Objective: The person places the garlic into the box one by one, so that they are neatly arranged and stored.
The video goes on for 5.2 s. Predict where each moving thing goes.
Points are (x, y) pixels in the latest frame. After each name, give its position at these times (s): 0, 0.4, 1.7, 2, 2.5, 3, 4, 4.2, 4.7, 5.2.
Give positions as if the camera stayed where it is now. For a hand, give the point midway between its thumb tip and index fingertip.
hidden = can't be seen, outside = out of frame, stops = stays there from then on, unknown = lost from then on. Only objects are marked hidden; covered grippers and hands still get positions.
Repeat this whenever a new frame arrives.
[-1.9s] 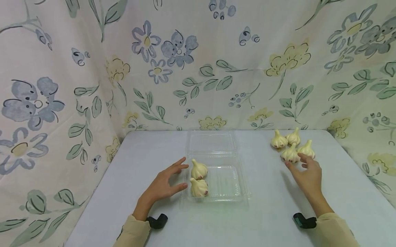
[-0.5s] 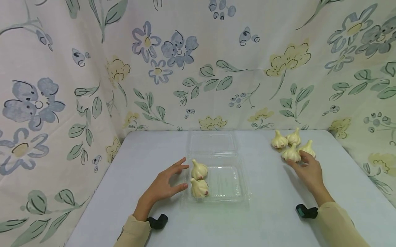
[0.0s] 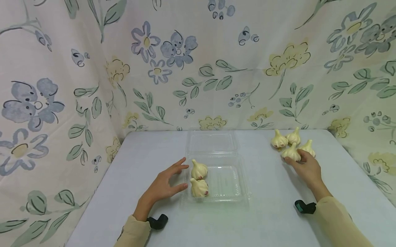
white garlic bulb: (291, 154) (291, 153) (290, 154) (290, 153) (289, 154) (285, 154) (270, 151) (266, 150) (257, 151) (249, 153)
right hand: (294, 154) (294, 155) (293, 155) (293, 155) (291, 154) (286, 153) (273, 151) (269, 150) (260, 152) (252, 154)

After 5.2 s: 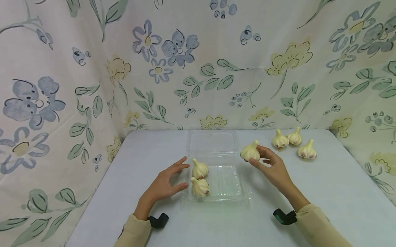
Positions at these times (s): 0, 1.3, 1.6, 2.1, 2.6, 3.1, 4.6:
white garlic bulb: (250, 153) (230, 163) (226, 164) (221, 167) (219, 169) stops
right hand: (253, 154) (231, 164) (227, 165) (220, 169) (217, 170) stops

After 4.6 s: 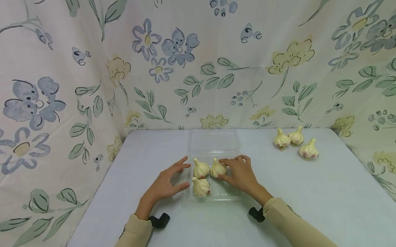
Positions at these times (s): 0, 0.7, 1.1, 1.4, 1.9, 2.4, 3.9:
right hand: (218, 171) (218, 171) (218, 169) (220, 166) (227, 163) (237, 162) (291, 156)

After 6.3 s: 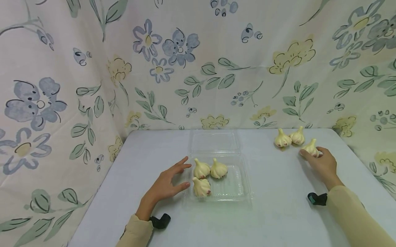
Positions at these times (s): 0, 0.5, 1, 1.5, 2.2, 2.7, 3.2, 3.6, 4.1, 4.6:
white garlic bulb: (310, 150) (310, 150) (310, 150) (309, 149) (304, 148) (290, 146) (282, 145) (276, 147) (267, 150) (258, 155)
right hand: (314, 151) (314, 151) (314, 150) (312, 150) (308, 150) (293, 146) (285, 146) (279, 147) (270, 151) (260, 156)

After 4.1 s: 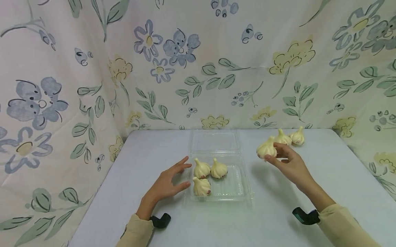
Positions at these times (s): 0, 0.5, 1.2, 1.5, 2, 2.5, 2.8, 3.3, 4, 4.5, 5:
white garlic bulb: (267, 150) (258, 155) (244, 162) (240, 168) (231, 175) (227, 177) (225, 178) (222, 181) (219, 185) (218, 185) (215, 184)
right hand: (270, 151) (260, 156) (246, 163) (242, 169) (231, 177) (226, 180) (224, 181) (221, 183) (218, 187) stops

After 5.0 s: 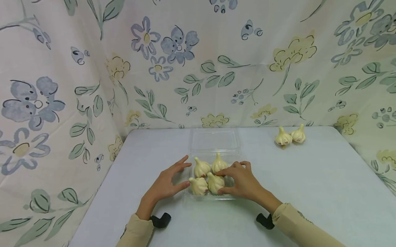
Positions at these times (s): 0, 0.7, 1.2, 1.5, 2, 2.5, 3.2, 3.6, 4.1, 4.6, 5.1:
right hand: (216, 185) (217, 185) (219, 182) (223, 179) (240, 164) (265, 154) (280, 148) (282, 144) (284, 141) stops

